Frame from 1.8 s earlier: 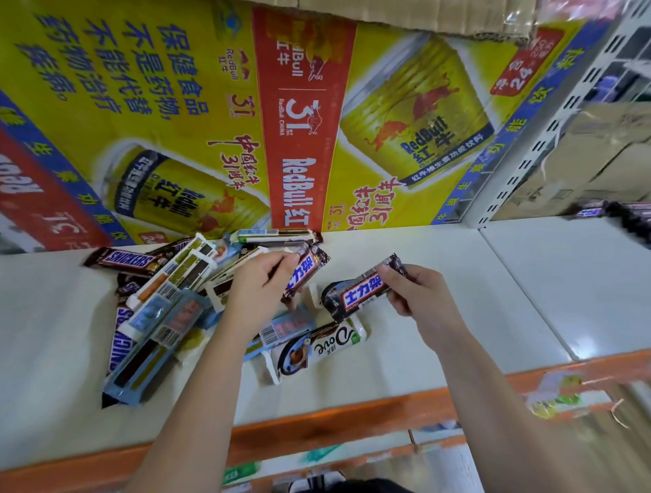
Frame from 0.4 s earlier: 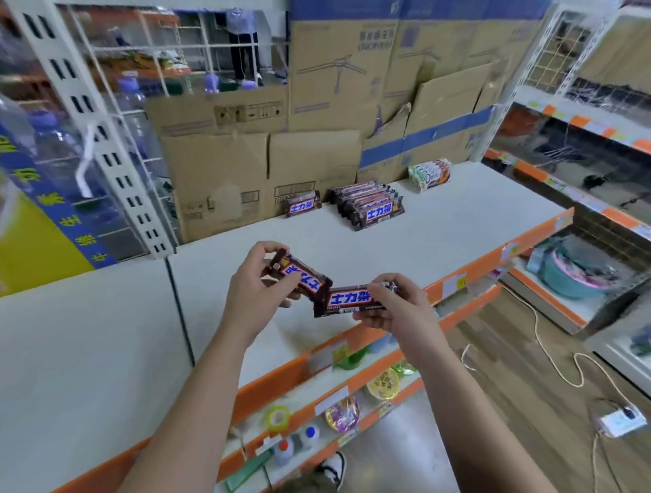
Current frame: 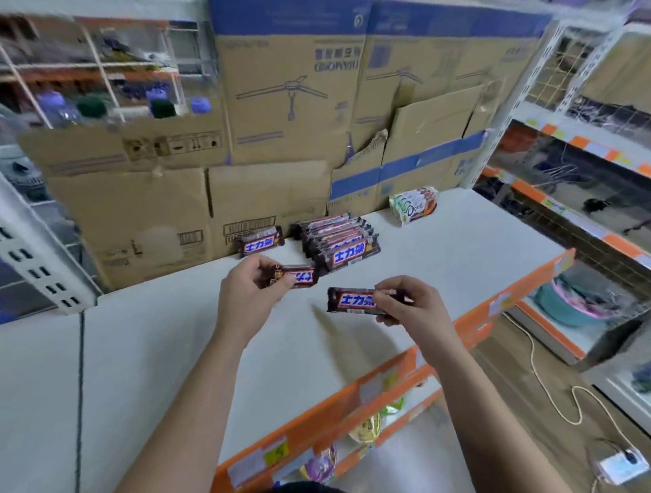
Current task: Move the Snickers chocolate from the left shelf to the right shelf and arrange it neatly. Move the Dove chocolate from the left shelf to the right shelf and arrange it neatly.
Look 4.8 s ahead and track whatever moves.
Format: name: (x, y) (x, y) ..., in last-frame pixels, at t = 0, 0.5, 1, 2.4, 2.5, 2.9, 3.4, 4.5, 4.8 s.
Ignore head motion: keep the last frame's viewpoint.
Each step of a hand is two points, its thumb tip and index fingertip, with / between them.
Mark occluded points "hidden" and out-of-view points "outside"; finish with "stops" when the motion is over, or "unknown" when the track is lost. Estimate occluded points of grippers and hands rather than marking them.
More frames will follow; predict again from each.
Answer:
small Snickers bar: (292, 276) (311, 275) (315, 287) (272, 279) (274, 280) (270, 249) (267, 246) stops
Snickers bar: (364, 301) (363, 266) (356, 262) (348, 261) stops
left hand: (293, 277)/(281, 272) (311, 280)/(303, 273) (310, 294)/(309, 284) (266, 269)/(263, 258) (270, 270)/(262, 257) (272, 263)/(270, 249) (261, 247)/(255, 238) outside outside
right hand: (377, 297)/(377, 294) (376, 266)/(376, 258) (374, 265)/(368, 246) (341, 290)/(338, 290) (341, 291)/(338, 290) (340, 291)/(336, 290) (339, 292)/(338, 292) (114, 486)/(101, 482) outside

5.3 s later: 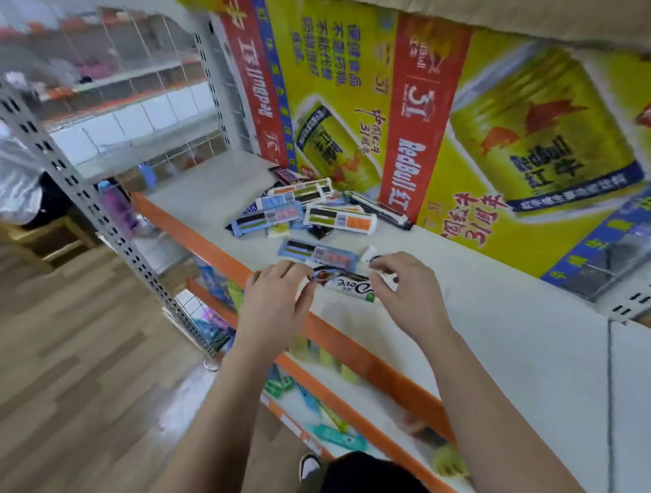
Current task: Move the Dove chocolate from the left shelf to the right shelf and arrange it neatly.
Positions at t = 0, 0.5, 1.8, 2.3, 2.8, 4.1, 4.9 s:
white Dove chocolate bar: hidden hidden (325, 194) (347, 217) (427, 318) outside outside
white Dove chocolate bar: (341, 219) (334, 215) (364, 234) (367, 256) (445, 316) hidden outside
left hand: (308, 281)/(309, 276) (284, 218)/(286, 221) (313, 184)/(312, 195) (336, 226)/(346, 209) (430, 311)/(442, 299) unknown
right hand: (373, 274)/(369, 269) (347, 238)/(351, 215) (376, 216)/(378, 230) (371, 242)/(383, 226) (439, 316)/(440, 292) unknown

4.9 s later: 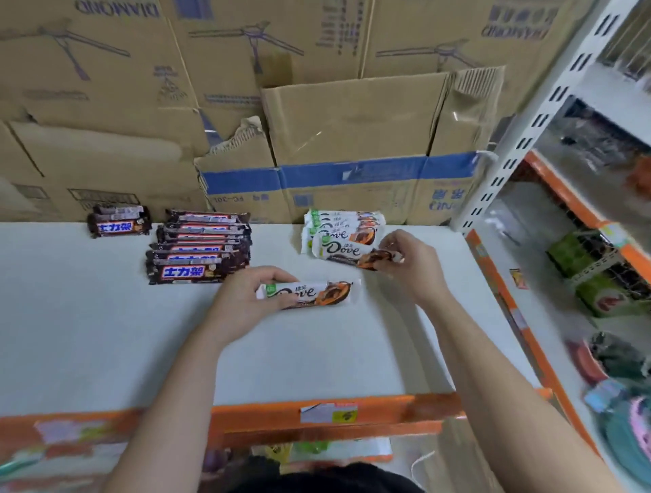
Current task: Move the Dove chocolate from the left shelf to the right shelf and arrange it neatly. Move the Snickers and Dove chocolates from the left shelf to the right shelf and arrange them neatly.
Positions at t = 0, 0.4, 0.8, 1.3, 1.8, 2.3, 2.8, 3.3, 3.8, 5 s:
white Dove chocolate bar: (308, 294) (309, 295) (320, 277) (342, 249) stops
white Dove chocolate bar: (354, 252) (346, 244) (344, 237) (344, 237) (344, 237) (344, 237) hidden hidden hidden hidden
left hand: (300, 297)/(297, 287) (296, 298)/(301, 284) (309, 282)/(309, 269) (329, 259)/(322, 241) (307, 250)/(297, 242) (24, 363)/(25, 356) outside outside outside outside
right hand: (377, 264)/(383, 252) (373, 249)/(370, 237) (379, 250)/(386, 246) (403, 274)/(399, 273) (386, 271)/(383, 268) (146, 312)/(132, 305) outside outside outside outside

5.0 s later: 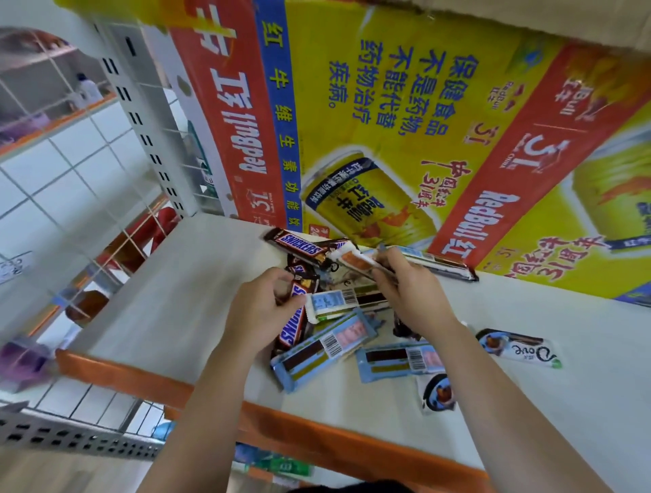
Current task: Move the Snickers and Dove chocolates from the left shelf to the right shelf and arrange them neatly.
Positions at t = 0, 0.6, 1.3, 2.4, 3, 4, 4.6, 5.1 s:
Snickers bar: (293, 315) (300, 285) (433, 326) outside outside outside outside outside
white Dove chocolate bar: (361, 263) (383, 285) (508, 353) outside outside outside outside outside
left hand: (304, 295)/(292, 277) (305, 260)/(304, 252) (438, 323)/(440, 318) outside outside outside outside outside
right hand: (373, 271)/(377, 264) (382, 301)/(395, 282) (515, 364)/(511, 348) outside outside outside outside outside

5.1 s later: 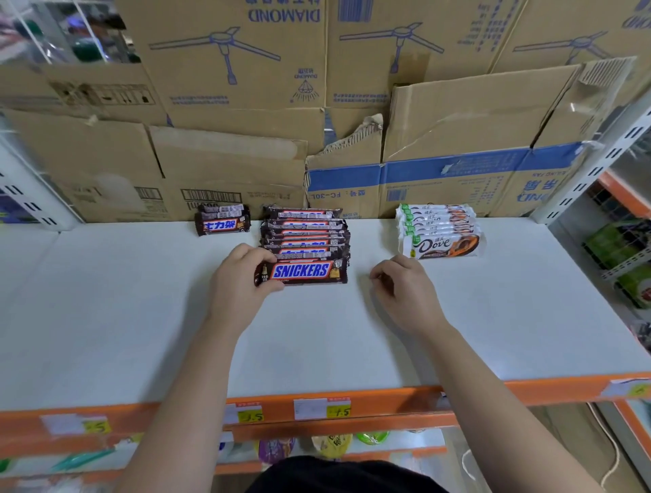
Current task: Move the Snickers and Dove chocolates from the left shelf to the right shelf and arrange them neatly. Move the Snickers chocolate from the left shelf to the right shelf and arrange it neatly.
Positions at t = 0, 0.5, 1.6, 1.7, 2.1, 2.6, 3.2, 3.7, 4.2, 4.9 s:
Snickers bar: (303, 270) (305, 293) (303, 272) (303, 272) (314, 269) stops
left hand: (282, 284)/(274, 260) (291, 295)/(284, 271) (273, 270)/(266, 261) (272, 271)/(267, 259) (173, 316)/(172, 305) outside outside outside outside outside
right hand: (380, 283)/(373, 278) (360, 279)/(359, 283) (351, 263)/(354, 261) (355, 266)/(356, 261) (263, 288)/(257, 281) outside outside outside outside outside

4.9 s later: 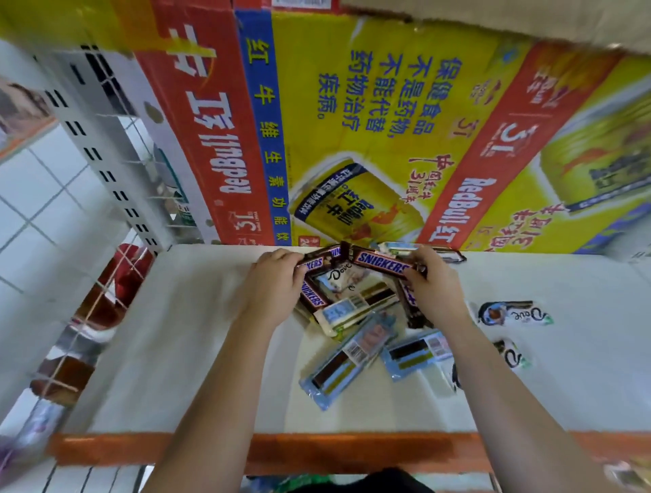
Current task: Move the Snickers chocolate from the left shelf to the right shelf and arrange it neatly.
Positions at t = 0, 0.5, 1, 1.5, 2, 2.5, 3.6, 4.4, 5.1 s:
Snickers bar: (386, 263) (417, 274) (428, 270) (490, 292) (586, 323) outside outside outside outside
small Snickers bar: (322, 258) (327, 257) (340, 253) (328, 256) (328, 256) hidden hidden hidden hidden
Snickers bar: (410, 297) (410, 297) (410, 297) (411, 292) (483, 289) outside outside outside outside
left hand: (302, 263)/(300, 255) (318, 268)/(319, 259) (344, 261)/(344, 260) (441, 299)/(388, 277) (477, 301)/(468, 284) outside outside outside outside
right hand: (408, 267)/(407, 257) (436, 282)/(436, 275) (449, 279)/(450, 273) (511, 308)/(512, 298) (632, 339)/(625, 339) outside outside outside outside

